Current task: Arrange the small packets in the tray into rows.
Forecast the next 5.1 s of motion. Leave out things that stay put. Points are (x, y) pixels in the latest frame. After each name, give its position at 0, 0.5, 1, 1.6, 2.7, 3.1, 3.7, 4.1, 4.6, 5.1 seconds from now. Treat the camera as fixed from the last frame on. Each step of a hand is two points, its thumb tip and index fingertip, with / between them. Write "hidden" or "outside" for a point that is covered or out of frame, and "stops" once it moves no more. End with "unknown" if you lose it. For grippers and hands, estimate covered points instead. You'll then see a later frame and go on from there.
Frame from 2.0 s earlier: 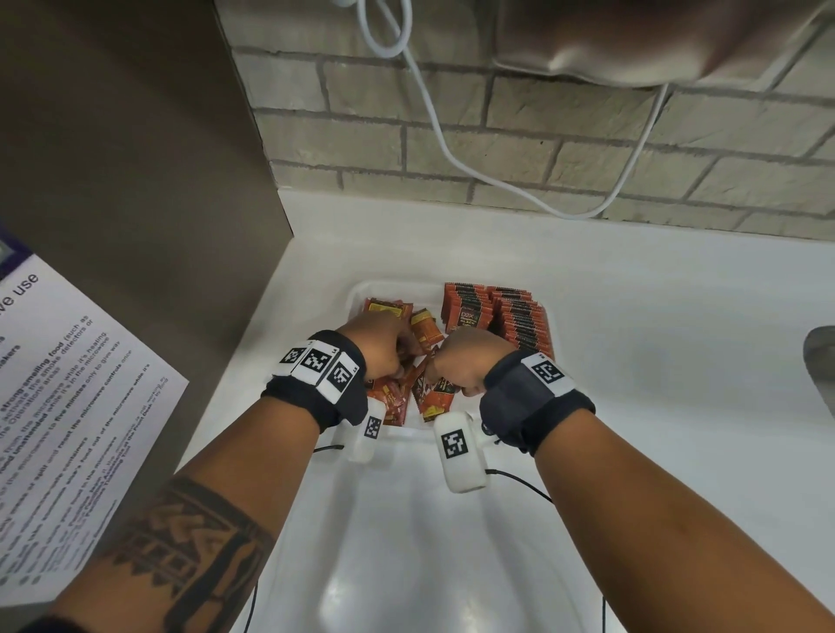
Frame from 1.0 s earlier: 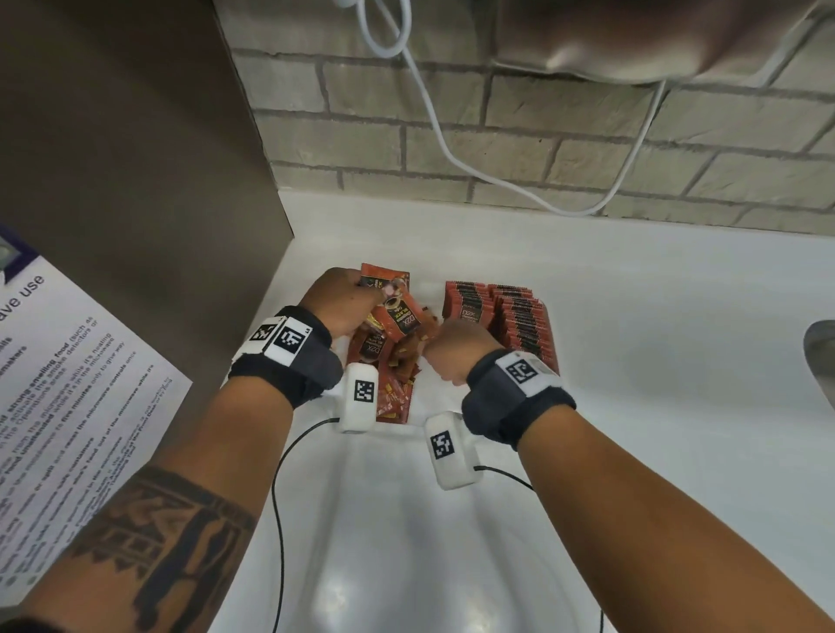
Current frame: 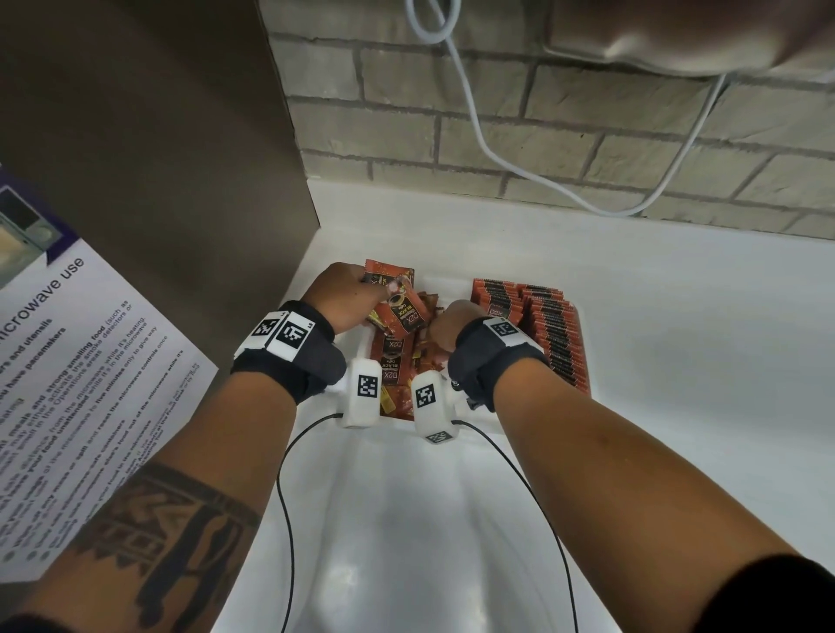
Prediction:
bunch of orange coffee packets: (395, 298) (393, 302) (394, 315) (394, 316) (445, 290) (435, 292) (429, 286) (423, 276) (428, 274) (419, 270)
small handful of orange coffee packets: hidden (427, 341) (447, 335) (460, 324) (467, 300) (500, 297) (495, 297) (501, 302) (506, 291) (497, 290)
left hand: (392, 284)/(383, 300) (389, 285)/(381, 303) (390, 298)/(379, 313) (391, 305)/(384, 317) (447, 292)/(450, 270) (442, 288)/(437, 268) (435, 283)/(430, 263) (428, 275)/(424, 257) (432, 271)/(433, 253) (427, 271)/(425, 257)
right hand: (424, 344)/(423, 335) (430, 323)/(436, 326) (468, 324)/(466, 332) (481, 300)/(483, 315) (460, 294)/(461, 290) (495, 272)/(497, 280) (487, 294)/(497, 269) (483, 286)/(496, 286) (489, 289)/(495, 274) (491, 286)/(488, 276)

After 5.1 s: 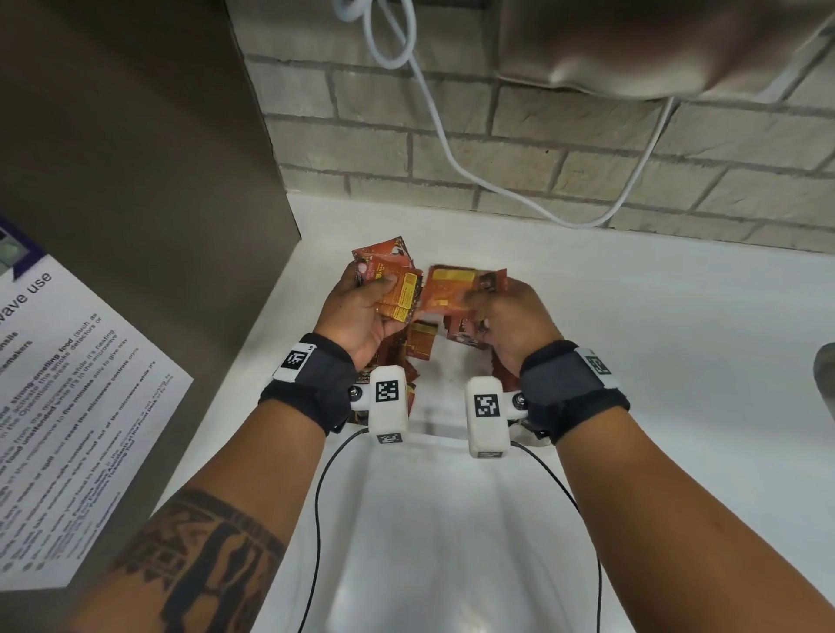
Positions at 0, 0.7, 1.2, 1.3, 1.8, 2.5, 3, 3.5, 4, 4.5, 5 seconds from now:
bunch of orange coffee packets: (390, 281) (405, 279) (400, 288) (407, 291) (416, 301) (417, 293) (426, 307) (419, 299) (410, 297) (414, 287) (419, 292)
small handful of orange coffee packets: (465, 300) (463, 317) (468, 312) (466, 312) (469, 323) (473, 319) (471, 343) (461, 339) (466, 320) (468, 316) (473, 316)
left hand: (397, 282)/(396, 269) (409, 283)/(406, 262) (418, 299)/(404, 266) (427, 297)/(413, 267) (408, 281)/(420, 281) (416, 285)/(415, 271) (444, 315)/(432, 280) (421, 282)/(425, 269) (404, 283)/(419, 279) (415, 281)/(414, 265) (417, 282)/(418, 271)
right hand: (459, 296)/(455, 286) (464, 288)/(467, 269) (459, 292)/(459, 261) (434, 302)/(440, 278) (466, 305)/(446, 297) (464, 283)/(477, 279) (437, 338)/(430, 325) (417, 325)/(438, 317) (451, 307)/(444, 293) (472, 272)/(462, 284) (456, 310)/(467, 277)

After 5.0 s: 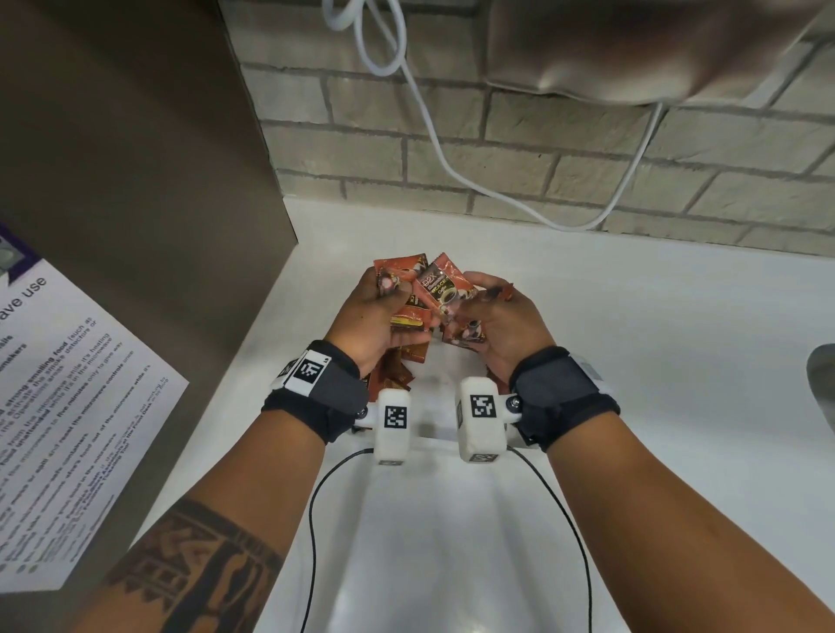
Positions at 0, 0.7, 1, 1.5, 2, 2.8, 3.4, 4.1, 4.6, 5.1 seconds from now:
bunch of orange coffee packets: (412, 295) (406, 297) (418, 301) (421, 302) (434, 333) (447, 318) (458, 305) (459, 324) (443, 306) (434, 314)
small handful of orange coffee packets: (466, 318) (472, 321) (463, 339) (465, 309) (483, 296) hidden hidden hidden hidden hidden
left hand: (410, 285)/(411, 274) (427, 315)/(409, 276) (418, 274)/(421, 272) (442, 308)/(431, 290) (440, 339)/(438, 307) (432, 296)/(417, 304) (432, 308)/(435, 257) (462, 349)/(487, 294) (463, 273)/(445, 261) (454, 287)/(465, 277)
right hand: (449, 313)/(460, 281) (457, 316)/(447, 290) (428, 322)/(438, 317) (436, 301)/(451, 279) (435, 304)/(447, 279) (423, 290)/(431, 279) (450, 288)/(447, 276) (434, 319)/(433, 315) (436, 300)/(423, 299) (435, 309)/(456, 280)

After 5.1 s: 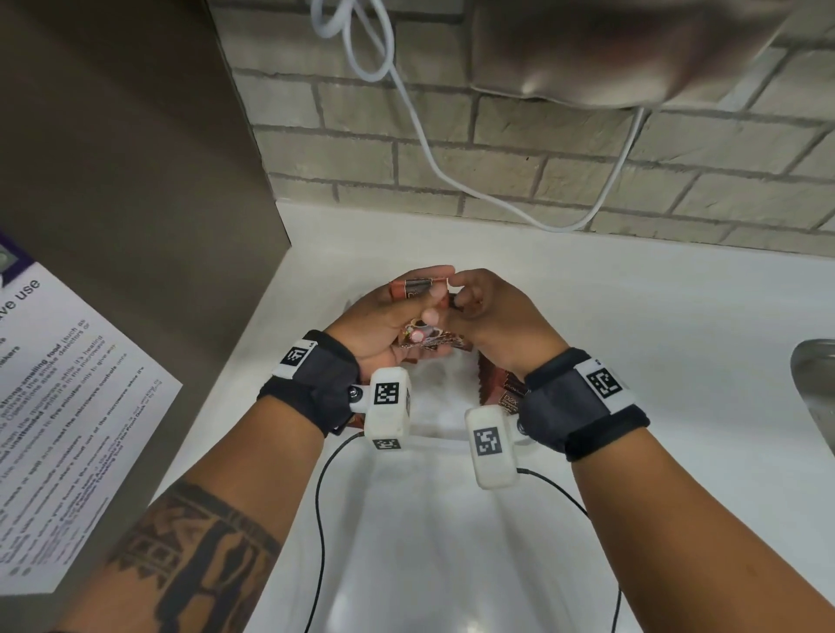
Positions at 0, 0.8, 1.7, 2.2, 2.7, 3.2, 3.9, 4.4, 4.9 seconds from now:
bunch of orange coffee packets: (425, 313) (432, 312) (436, 372) (438, 373) (436, 372) (441, 371) (441, 372) stops
orange coffee packet: hidden (452, 314) (454, 333) (455, 332) (456, 333) (452, 329) stops
left hand: (444, 287)/(455, 277) (447, 332)/(444, 296) (459, 375)/(443, 384) (461, 376)/(447, 381) (460, 376)/(442, 377) (470, 376)/(450, 374) (460, 375)/(447, 375) stops
right hand: (426, 308)/(447, 280) (447, 291)/(449, 283) (471, 320)/(466, 324) (476, 325)/(458, 330) (483, 311)/(470, 319) (481, 320)/(467, 327) (464, 306)/(451, 317) (463, 307)/(455, 316) (470, 303)/(467, 312)

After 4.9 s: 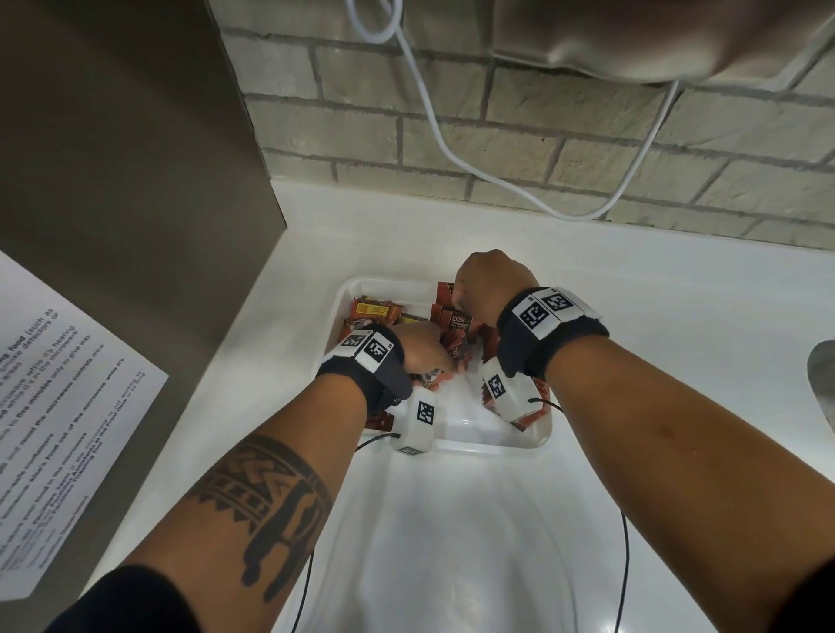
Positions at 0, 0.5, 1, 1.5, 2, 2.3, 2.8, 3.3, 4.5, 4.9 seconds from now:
bunch of orange coffee packets: (437, 369) (438, 369) (439, 372) (438, 373) (438, 372) (439, 371) (438, 369) (439, 330) (423, 377) (432, 375)
left hand: (460, 370)/(443, 372) (461, 371)/(447, 371) (462, 371)/(446, 372) (461, 371)/(448, 377) (465, 371)/(449, 375) (465, 372)/(449, 375) (469, 369)/(456, 365) (465, 337)/(467, 320) (458, 370)/(436, 386) (470, 365)/(451, 380)
right hand: (476, 295)/(473, 305) (472, 292)/(470, 301) (469, 293)/(466, 306) (483, 297)/(483, 302) (481, 296)/(483, 303) (480, 318)/(479, 311) (473, 308)/(477, 309) (453, 322)/(459, 306) (476, 319)/(474, 322) (480, 316)/(476, 321)

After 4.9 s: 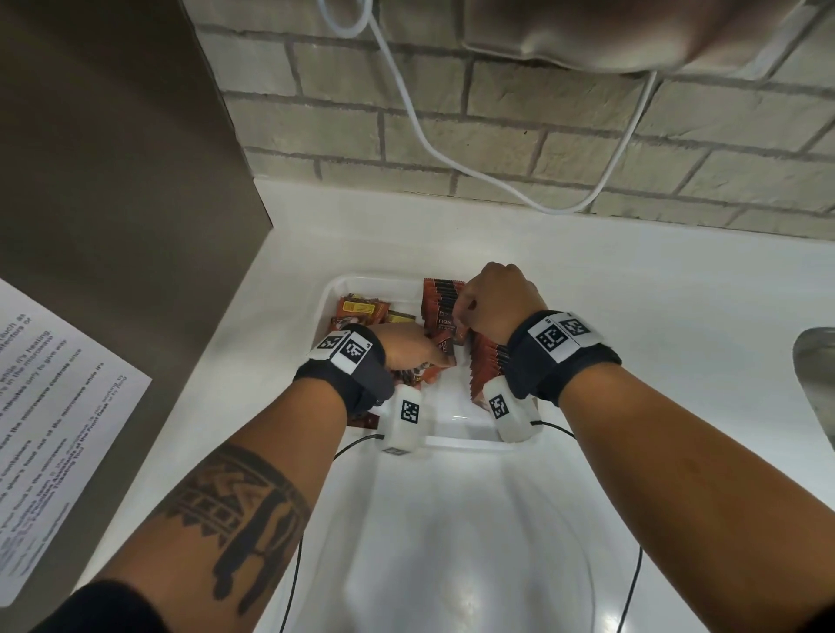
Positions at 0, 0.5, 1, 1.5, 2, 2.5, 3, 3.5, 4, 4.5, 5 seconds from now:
bunch of orange coffee packets: (419, 372) (420, 372) (423, 347) (425, 343) (407, 376) (416, 378) (419, 377) (418, 379) (422, 340) (417, 348) (413, 382)
orange coffee packet: hidden hidden hidden hidden hidden hidden hidden hidden (432, 321) (439, 311) (447, 334)
left hand: (456, 361)/(438, 376) (457, 366)/(436, 378) (451, 346)/(455, 352) (454, 358)/(458, 332) (434, 376)/(425, 385) (454, 376)/(438, 382) (452, 371)/(438, 381) (452, 370)/(446, 371) (454, 343)/(450, 333) (451, 352)/(449, 334) (461, 379)/(443, 378)
right hand: (466, 312)/(462, 316) (467, 317)/(458, 312) (456, 334)/(458, 333) (459, 312)/(457, 313) (468, 311)/(461, 322) (468, 311)/(461, 319) (472, 316)/(463, 324) (465, 320)/(459, 317) (437, 326)/(445, 319) (461, 289)/(453, 293) (463, 318)/(460, 326)

